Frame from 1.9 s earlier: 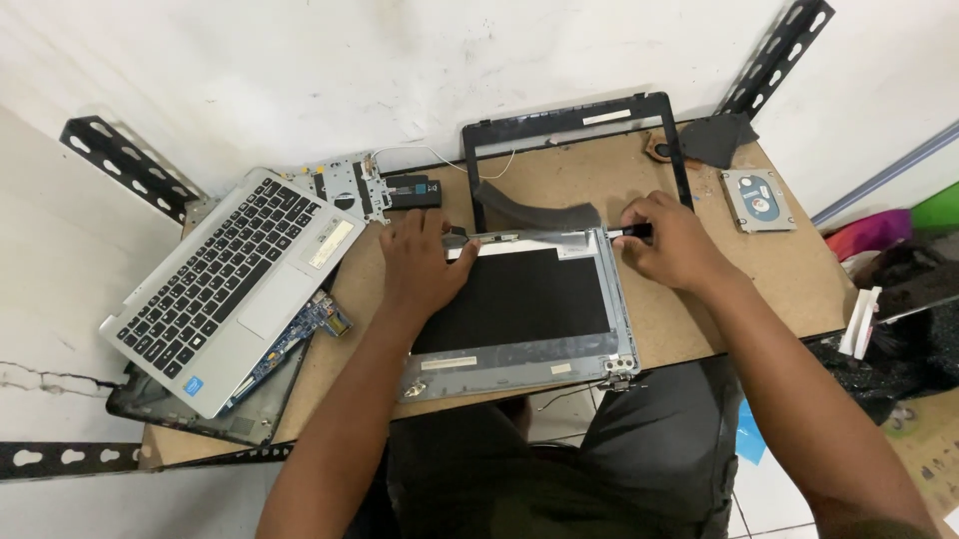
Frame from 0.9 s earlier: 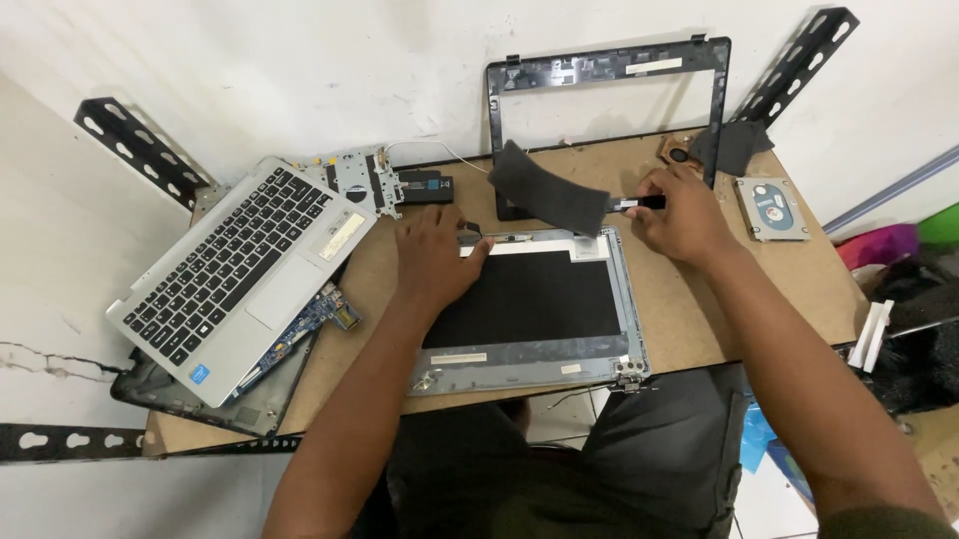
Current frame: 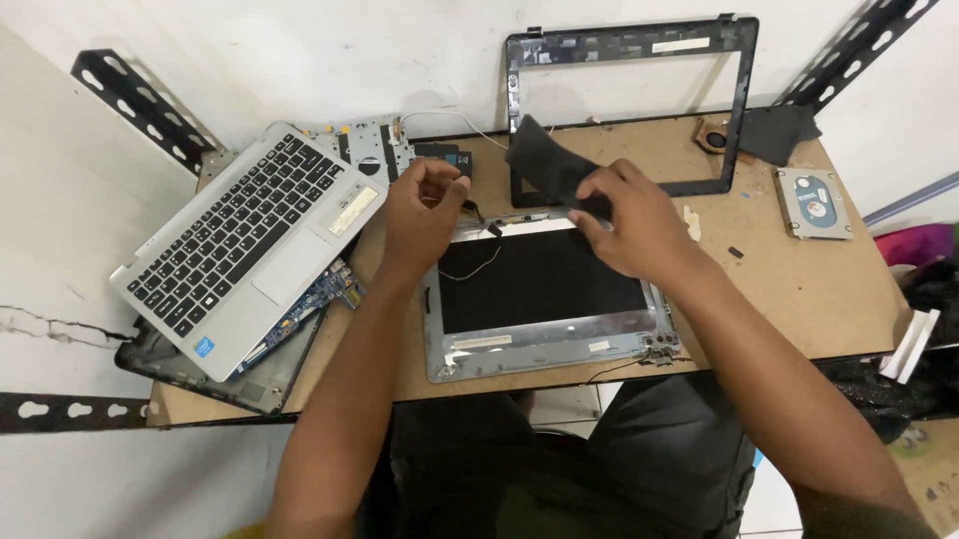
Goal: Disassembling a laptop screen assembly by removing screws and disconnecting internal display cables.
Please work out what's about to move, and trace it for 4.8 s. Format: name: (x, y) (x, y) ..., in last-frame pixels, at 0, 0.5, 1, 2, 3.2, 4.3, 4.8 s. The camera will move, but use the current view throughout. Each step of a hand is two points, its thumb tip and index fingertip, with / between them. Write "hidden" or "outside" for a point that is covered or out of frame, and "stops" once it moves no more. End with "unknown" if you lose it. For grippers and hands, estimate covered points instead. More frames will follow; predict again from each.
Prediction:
orange and black screwdriver: (596, 208) (508, 239) (538, 227) (554, 285) hidden hidden hidden
thin white display cable: (479, 268) (470, 274) (468, 256) (474, 261) (466, 291) stops
left hand: (466, 180)/(458, 178) (422, 168)/(425, 167) (427, 173)/(433, 184) (446, 271)/(455, 266) (444, 290)/(441, 286) (439, 278)/(433, 265) (446, 279)/(435, 249)
right hand: (579, 214)/(583, 196) (493, 247)/(497, 229) (493, 220)/(493, 216) (499, 252)/(514, 241) (482, 253)/(491, 247) (437, 215)/(423, 221) (435, 218)/(425, 220)

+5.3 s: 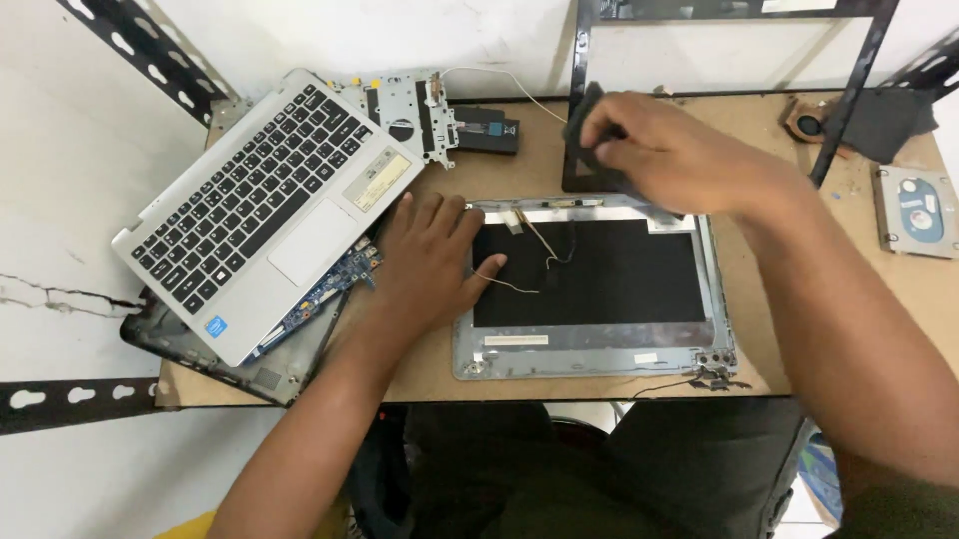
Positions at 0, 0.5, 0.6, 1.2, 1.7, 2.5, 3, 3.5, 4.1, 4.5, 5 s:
curved dark gray sheet: (607, 157) (629, 155) (627, 154) (625, 154) (632, 156) stops
left hand: (501, 257)/(476, 215) (496, 253)/(477, 222) (491, 252)/(475, 226) (458, 229)/(470, 209) (439, 198)/(454, 195) (449, 211)/(456, 209) (447, 207)/(460, 212) (458, 209)/(459, 213) stops
right hand: (600, 146)/(595, 163) (729, 179)/(686, 148) (713, 181)/(680, 156) (687, 171)/(682, 159) (504, 223)/(493, 206) (490, 224)/(479, 209) (488, 222)/(477, 207) (489, 224)/(476, 204) (488, 226)/(475, 207) (493, 229)/(478, 205) (497, 225)/(490, 207)

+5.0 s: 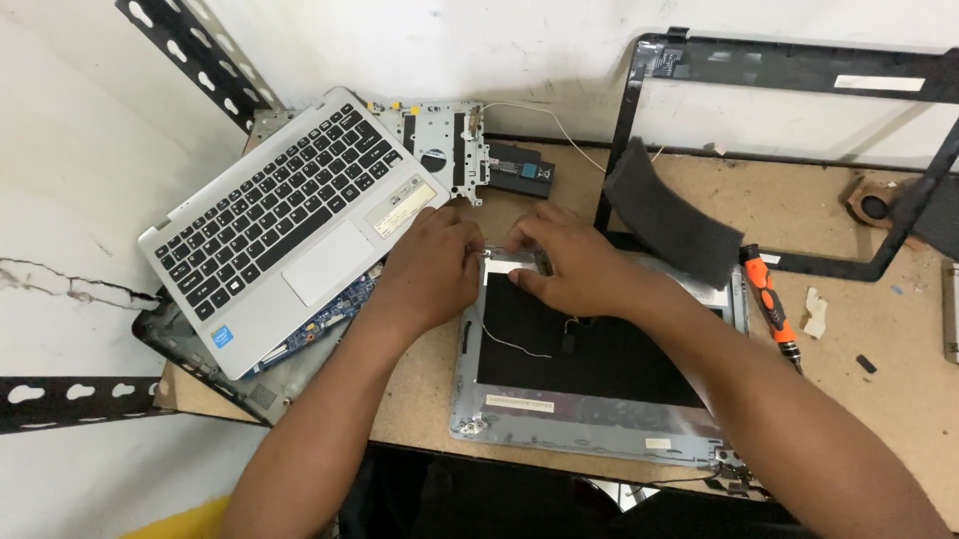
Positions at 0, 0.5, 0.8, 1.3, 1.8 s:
thin white display cable: (512, 344) (515, 348) (513, 348) (486, 333) (493, 308)
left hand: (474, 250)/(476, 256) (469, 243)/(472, 252) (456, 239)/(467, 250) (448, 245)/(455, 252) (453, 251)/(461, 267)
right hand: (516, 273)/(511, 253) (515, 272)/(509, 259) (519, 271)/(510, 258) (501, 349)/(504, 336) (521, 333)/(532, 339)

